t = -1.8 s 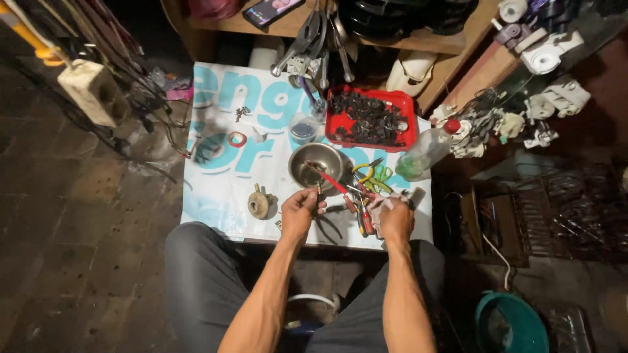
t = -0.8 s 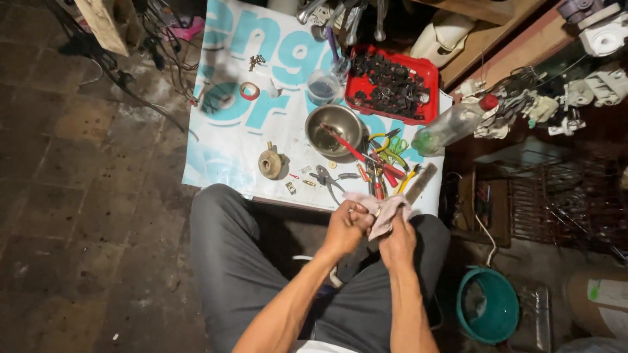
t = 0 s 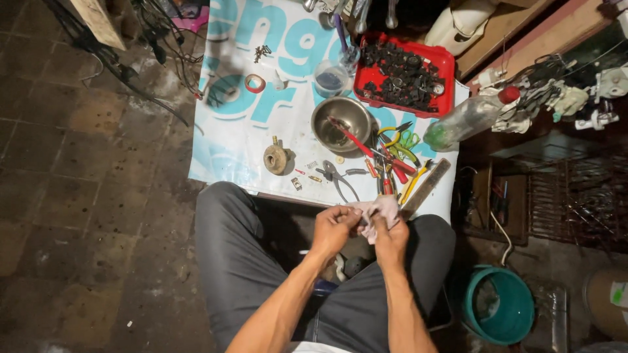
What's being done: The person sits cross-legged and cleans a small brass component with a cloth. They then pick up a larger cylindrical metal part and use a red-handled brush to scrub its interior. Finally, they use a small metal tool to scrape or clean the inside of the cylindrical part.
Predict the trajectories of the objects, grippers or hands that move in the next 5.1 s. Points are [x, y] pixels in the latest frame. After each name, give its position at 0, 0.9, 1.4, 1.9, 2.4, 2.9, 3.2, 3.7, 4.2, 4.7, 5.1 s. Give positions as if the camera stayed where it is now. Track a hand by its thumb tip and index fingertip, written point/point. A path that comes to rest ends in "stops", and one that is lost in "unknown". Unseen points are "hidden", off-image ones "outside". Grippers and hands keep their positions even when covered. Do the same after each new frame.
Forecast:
pink cloth: [379, 214] [356, 215] [354, 217] [355, 222] [350, 225] [349, 224] [348, 220] [356, 208] [350, 213] [330, 224] [341, 231]
brass valve pin with black end: hidden hidden hidden hidden hidden hidden hidden [318, 208] [318, 208] [308, 193] [311, 196]
left hand: [361, 213]/[360, 213] [348, 206]/[354, 202] [346, 217]/[338, 195] [349, 221]/[347, 206] [342, 222]/[346, 227] [338, 217]/[337, 227] [337, 215]/[342, 219] [322, 207]/[321, 196] [323, 206]/[318, 198] [294, 191]/[306, 185] [303, 195]/[306, 193]
right hand: [374, 217]/[374, 215] [350, 205]/[350, 213] [352, 218]/[349, 221] [355, 213]/[353, 212] [349, 221]/[353, 219] [341, 223]/[344, 226] [346, 225]/[346, 219] [356, 207]/[360, 198] [350, 217]/[353, 211] [327, 236]/[329, 225] [332, 235]/[340, 233]

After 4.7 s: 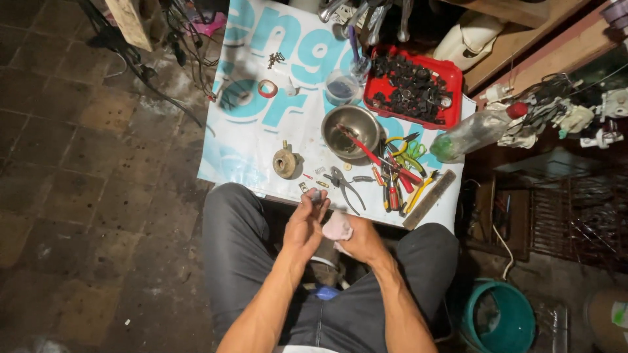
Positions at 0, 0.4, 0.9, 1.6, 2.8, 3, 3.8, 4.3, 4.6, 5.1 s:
pink cloth: [338, 228] [350, 235] [389, 181] stops
brass valve pin with black end: [316, 197] [319, 200] [323, 203] [296, 205] [318, 206] [328, 209] [332, 217] [338, 223] [342, 232] [346, 240]
small brass valve pin: [322, 183] [322, 183] [322, 183] [322, 183] [327, 207] [334, 206] [339, 214] [343, 221] [346, 230] [350, 240]
left hand: [303, 195]/[314, 189] [311, 198]/[314, 197] [329, 209]/[318, 192] [289, 197]/[288, 190] [321, 215]/[314, 197] [330, 219]/[323, 200] [340, 231]/[332, 214] [345, 238]/[339, 221] [346, 245]/[340, 228] [348, 249]/[344, 233]
right hand: [334, 240]/[335, 229] [339, 239]/[347, 238] [382, 204]/[403, 189] [338, 202]/[339, 196] [330, 213]/[324, 210] [339, 211]/[332, 208] [345, 221]/[341, 220] [350, 226]/[344, 225] [353, 234]/[344, 230] [354, 241]/[345, 237]

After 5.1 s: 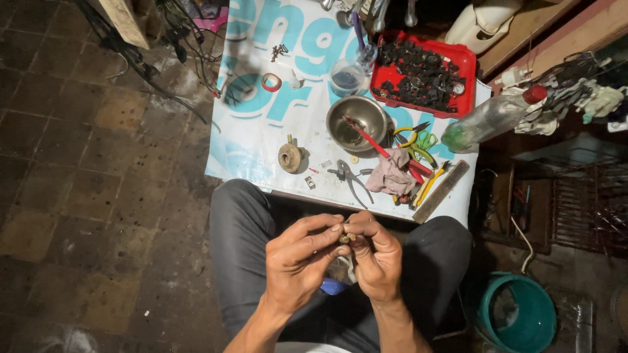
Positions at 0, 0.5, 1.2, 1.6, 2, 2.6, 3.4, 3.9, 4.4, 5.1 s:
left hand: [346, 246]/[341, 230] [345, 247]/[343, 229] [347, 246]/[341, 226] [347, 245]/[320, 200] stops

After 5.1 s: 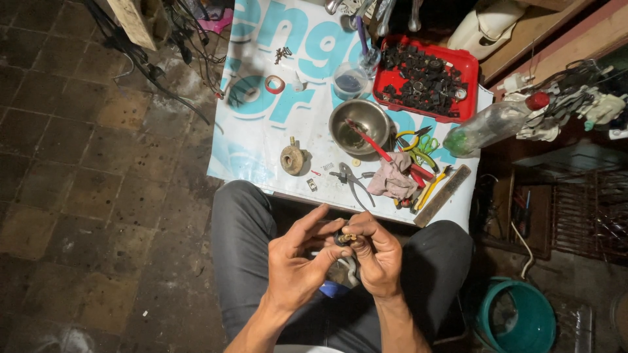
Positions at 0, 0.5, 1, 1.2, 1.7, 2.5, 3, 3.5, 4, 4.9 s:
brass valve pin with black end: [341, 238] [343, 234] [345, 230] [345, 229] [345, 227] [345, 227] [343, 226] [342, 225] [341, 225] [346, 226]
small brass valve pin: [352, 237] [352, 230] [352, 226] [353, 226] [352, 224] [352, 225] [351, 224] [351, 224] [358, 227] [361, 227]
left hand: [348, 248]/[326, 205] [351, 250]/[326, 205] [351, 250]/[328, 206] [352, 248]/[332, 209] [353, 249]/[338, 217] [354, 247]/[342, 220] [352, 247]/[340, 220] [352, 246]/[338, 218] [340, 237]/[340, 219] [341, 237]/[342, 220]
right hand: [356, 239]/[345, 235] [359, 235]/[346, 233] [361, 231]/[351, 233] [360, 231]/[352, 236] [361, 231]/[355, 235] [361, 232]/[356, 229] [359, 229]/[351, 229] [359, 229]/[353, 225] [362, 233]/[355, 228] [360, 239]/[363, 235]

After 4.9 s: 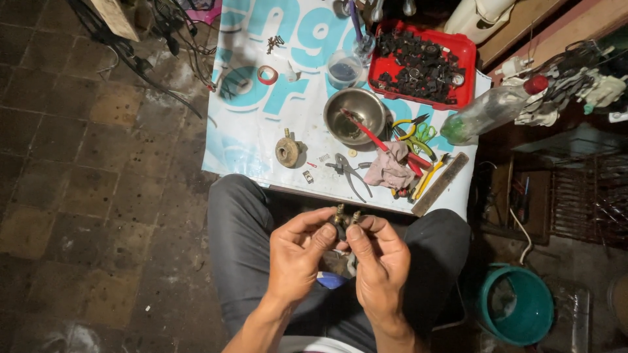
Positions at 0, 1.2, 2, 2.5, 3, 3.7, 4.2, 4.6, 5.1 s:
round brass housing with spout: [286, 151] [286, 151] [286, 151] [286, 151] [286, 151] [286, 151] [286, 151] [288, 147] [285, 165]
brass valve pin with black end: [339, 219] [339, 224] [339, 221] [305, 197] [306, 198] hidden hidden hidden hidden
left hand: [334, 230]/[335, 212] [333, 230]/[337, 214] [333, 228]/[336, 212] [299, 201]/[298, 190] [303, 203]/[299, 194] [284, 189]/[290, 207] [292, 189]/[282, 184] [295, 158]/[280, 136] [254, 167]/[286, 153]
right hand: [353, 231]/[356, 226] [348, 229]/[347, 220] [347, 226]/[346, 219] [359, 186]/[363, 181] [339, 183]/[342, 187] [322, 178]/[328, 178] [301, 178]/[306, 176] [305, 178]/[307, 176] [299, 179]/[311, 167]

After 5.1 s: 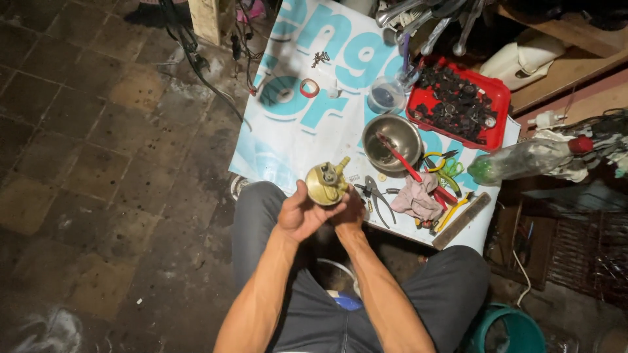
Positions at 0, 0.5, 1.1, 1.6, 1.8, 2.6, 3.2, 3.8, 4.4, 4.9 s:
red-handled brush: [402, 161] [402, 161] [402, 161] [395, 146] [391, 152] [407, 159] [404, 161] [389, 154] [410, 164] [414, 163]
round brass housing with spout: [327, 183] [331, 200] [322, 186] [318, 176] [332, 165] [371, 150] [375, 153] [341, 153] [379, 154] [382, 158]
left hand: [300, 181]/[330, 172] [307, 199]/[338, 186] [302, 187]/[328, 177] [308, 179]/[318, 168] [325, 169]/[331, 154] [387, 166]/[376, 135] [392, 172]/[378, 135] [362, 168]/[336, 149] [392, 176]/[385, 136] [384, 179]/[389, 140]
right hand: [329, 195]/[342, 186] [334, 195]/[340, 191] [387, 177]/[387, 174] [401, 162]/[397, 166] [393, 165]/[392, 170] [419, 178]/[414, 172] [418, 178]/[414, 172] [394, 157]/[393, 164] [423, 178]/[419, 179] [426, 177]/[423, 174]

